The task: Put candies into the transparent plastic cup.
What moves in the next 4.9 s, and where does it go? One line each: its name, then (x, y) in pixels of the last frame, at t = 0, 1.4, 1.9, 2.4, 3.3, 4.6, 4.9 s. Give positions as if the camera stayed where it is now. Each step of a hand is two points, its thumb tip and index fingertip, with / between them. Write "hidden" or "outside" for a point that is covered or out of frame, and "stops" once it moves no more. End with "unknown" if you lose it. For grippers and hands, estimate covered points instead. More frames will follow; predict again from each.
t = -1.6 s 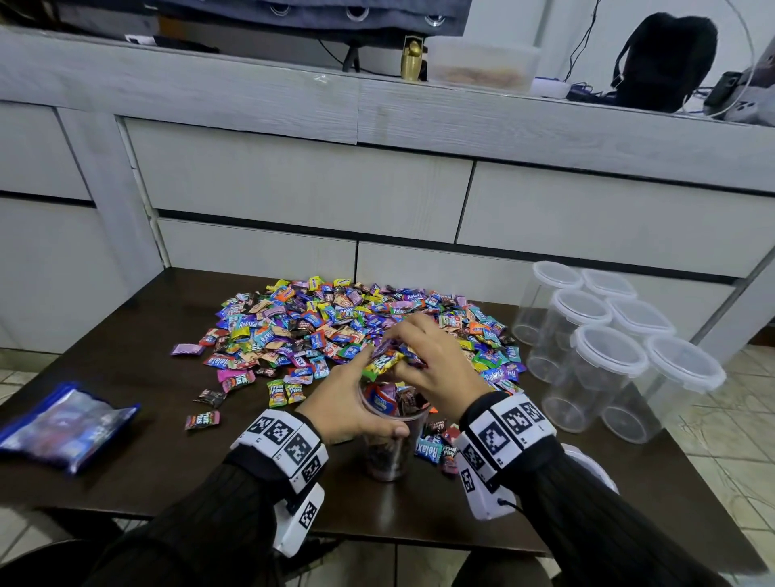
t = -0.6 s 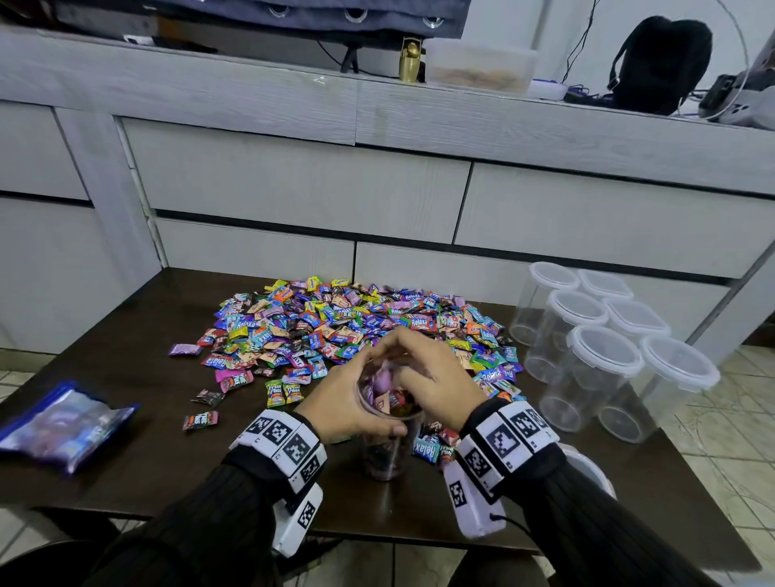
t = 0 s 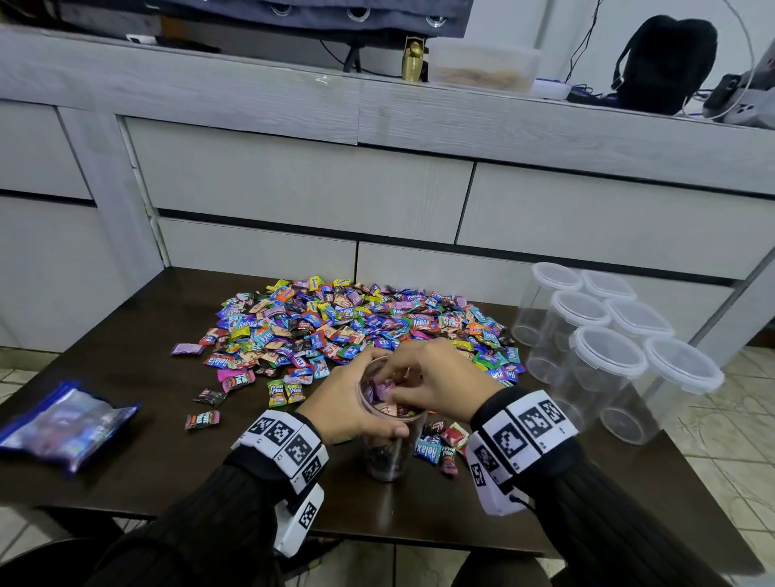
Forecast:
handful of wrapped candies: hidden hidden (430, 379) (455, 347) (383, 386) (393, 387) (390, 392)
left hand: (408, 431)/(399, 362) (390, 435)/(388, 364) (391, 437)/(388, 365) (404, 439)/(400, 368) stops
right hand: (384, 391)/(376, 379) (390, 409)/(399, 375) (424, 392)/(422, 373) (444, 356)/(445, 338) (390, 402)/(380, 373) (407, 373)/(393, 367) (392, 385)/(391, 375)

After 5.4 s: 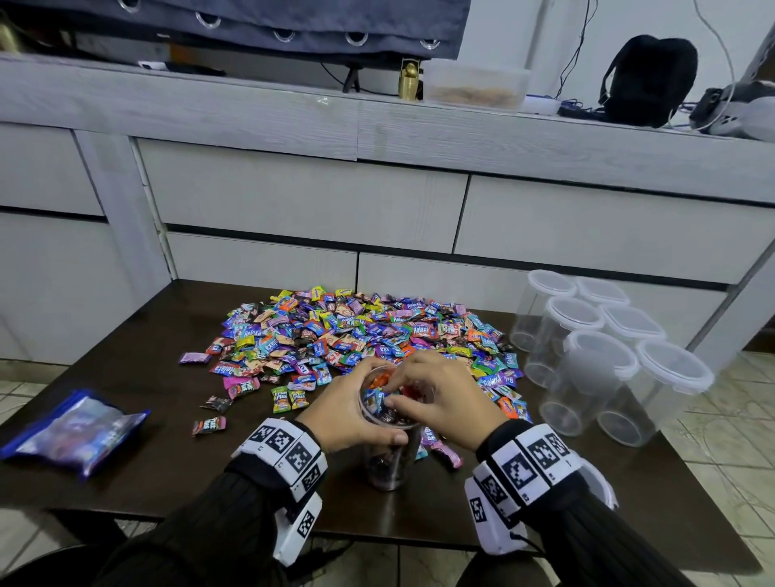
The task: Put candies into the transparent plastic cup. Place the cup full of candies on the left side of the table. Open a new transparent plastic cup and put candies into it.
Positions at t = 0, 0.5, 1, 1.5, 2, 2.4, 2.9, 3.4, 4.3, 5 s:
transparent plastic cup: (391, 441) (387, 438) (248, 366) (139, 356) (145, 351) (132, 356) stops
transparent plastic cup: (578, 393) (578, 393) (578, 393) (578, 393) (578, 393) (578, 393) (576, 397) (552, 398) (388, 448) (395, 444)
round clip-on plastic lid: (601, 355) (601, 355) (601, 355) (601, 355) (601, 355) (601, 355) (590, 351) (558, 349) (397, 398) (421, 418)
handful of wrapped candies: (390, 393) (391, 395) (235, 326) (121, 323) (125, 316) (119, 320) stops
left hand: (408, 440)/(398, 373) (407, 435)/(389, 367) (271, 347)/(231, 309) (168, 327)/(99, 318) (166, 313)/(79, 298) (375, 394)/(371, 364) (415, 489)/(409, 424) (414, 491)/(408, 426) (404, 470)/(400, 383) (420, 471)/(414, 381)
right hand: (386, 398)/(388, 393) (417, 443)/(432, 420) (406, 435)/(423, 413) (404, 432)/(421, 409) (405, 434)/(423, 411) (461, 365)/(473, 341) (557, 356)/(608, 331) (540, 382)/(570, 332) (391, 446)/(399, 374) (433, 364)/(435, 391)

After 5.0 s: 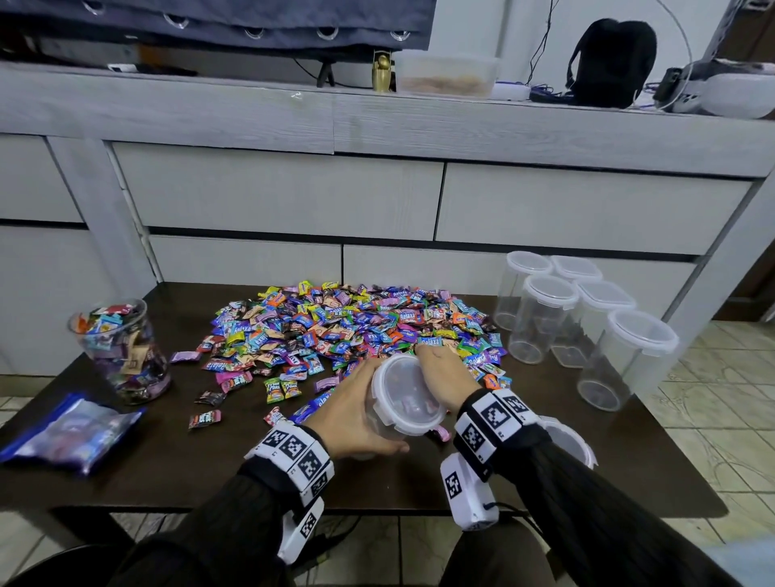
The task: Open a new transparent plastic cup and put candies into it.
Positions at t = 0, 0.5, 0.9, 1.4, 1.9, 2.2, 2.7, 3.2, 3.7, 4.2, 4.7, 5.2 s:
transparent plastic cup: (385, 421) (388, 411) (384, 436) (393, 403) (387, 413) (388, 411) (396, 396) (392, 406) (394, 415) stops
round clip-on plastic lid: (408, 395) (412, 374) (427, 392) (422, 378) (415, 380) (414, 373) (422, 368) (433, 335) (544, 433) (543, 434) (566, 438) (566, 438)
left hand: (409, 443)/(399, 360) (423, 432)/(389, 355) (414, 436)/(389, 377) (439, 432)/(401, 361) (424, 430)/(392, 360) (425, 425)/(386, 362) (440, 408)/(395, 355) (431, 414)/(408, 356) (414, 428)/(397, 368) (410, 438)/(394, 371) (347, 393)/(317, 360) (338, 417)/(302, 356)
right hand: (417, 344)/(420, 369) (423, 334)/(421, 369) (407, 344)/(430, 366) (428, 328)/(424, 362) (412, 332)/(413, 370) (437, 348)/(427, 363) (417, 325)/(427, 332) (413, 334)/(421, 311) (511, 416)/(534, 396) (508, 436)/(537, 407) (441, 448)/(457, 391) (410, 390)/(410, 371)

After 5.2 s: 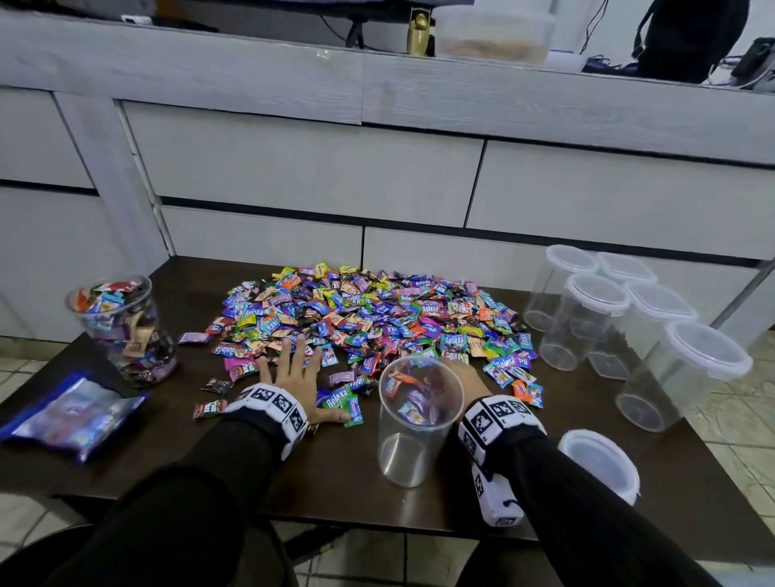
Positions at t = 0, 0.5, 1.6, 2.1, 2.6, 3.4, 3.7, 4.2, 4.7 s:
handful of wrapped candies: hidden hidden (354, 354) (348, 344) (352, 300) (430, 382) (441, 381) (441, 382) (439, 356)
handful of wrapped candies: hidden hidden (410, 351) (431, 340) (454, 320) (446, 323) (444, 328) (444, 325) (448, 323)
left hand: (351, 415)/(315, 345) (379, 398)/(371, 331) (368, 368)/(369, 343) (360, 338)/(345, 331) (368, 291)/(362, 291) (446, 372)/(428, 364) (457, 371)/(447, 355) (456, 372)/(429, 371) (455, 349)/(442, 356)
right hand: (431, 391)/(431, 370) (381, 389)/(391, 327) (397, 382)/(401, 355) (426, 352)/(427, 323) (447, 322)/(453, 301) (437, 321)/(448, 299) (431, 330)/(436, 310) (428, 327)/(435, 301) (444, 338)/(434, 308)

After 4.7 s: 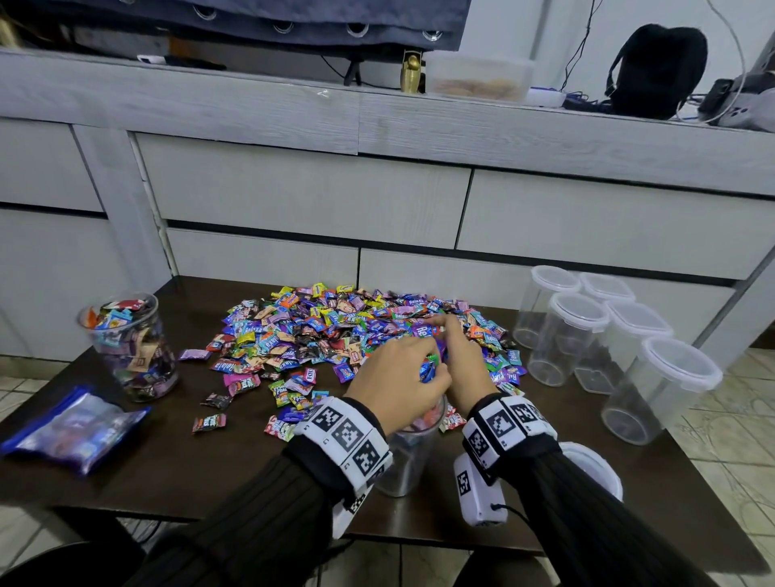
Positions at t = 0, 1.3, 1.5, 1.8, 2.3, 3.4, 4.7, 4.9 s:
transparent plastic cup: (406, 448) (399, 433) (398, 433) (395, 435) (395, 439) (401, 436) stops
handful of wrapped candies: (427, 369) (392, 468) stops
handful of wrapped candies: (437, 339) (446, 315) (419, 321) (404, 358) (397, 392) (397, 442) stops
left hand: (443, 362)/(430, 368) (414, 433)/(400, 344) (419, 451)/(394, 342) (419, 442)/(400, 359) (419, 439)/(407, 366) (359, 362)/(367, 338) (382, 412)/(379, 364) (382, 399)/(380, 370)
right hand: (433, 353)/(424, 324) (437, 315)/(449, 294) (412, 323)/(425, 299) (394, 363)/(404, 336) (392, 385)/(388, 380) (446, 344)/(448, 328) (378, 409)/(387, 359) (383, 391)/(387, 376)

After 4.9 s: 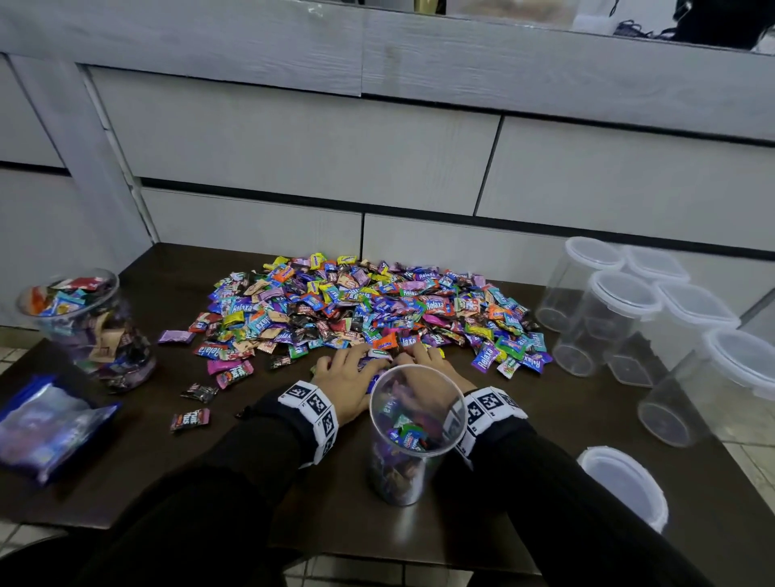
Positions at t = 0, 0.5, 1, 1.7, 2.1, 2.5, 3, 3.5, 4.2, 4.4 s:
handful of wrapped candies: (373, 367) hidden hidden (361, 298) (428, 371) (442, 413) (445, 412) (452, 399) (430, 432) (430, 432)
handful of wrapped candies: (397, 363) hidden hidden (475, 324) (469, 327) (470, 324) (473, 323) (479, 319) (485, 319) (484, 313)
left hand: (388, 390)/(386, 356) (384, 387)/(378, 366) (376, 380)/(377, 367) (377, 291)/(373, 302) (444, 370)/(427, 361) (459, 404)/(427, 392) (465, 403)/(432, 387) (472, 388)/(457, 364) (476, 404)/(471, 368) (471, 445)/(453, 345)
right hand: (389, 382)/(394, 363) (382, 392)/(395, 375) (394, 389)/(391, 385) (460, 326)/(469, 335) (450, 328)/(458, 331) (452, 325)/(463, 328) (458, 326)/(469, 332) (464, 324)/(476, 327) (472, 325)/(480, 327) (471, 314)/(482, 323)

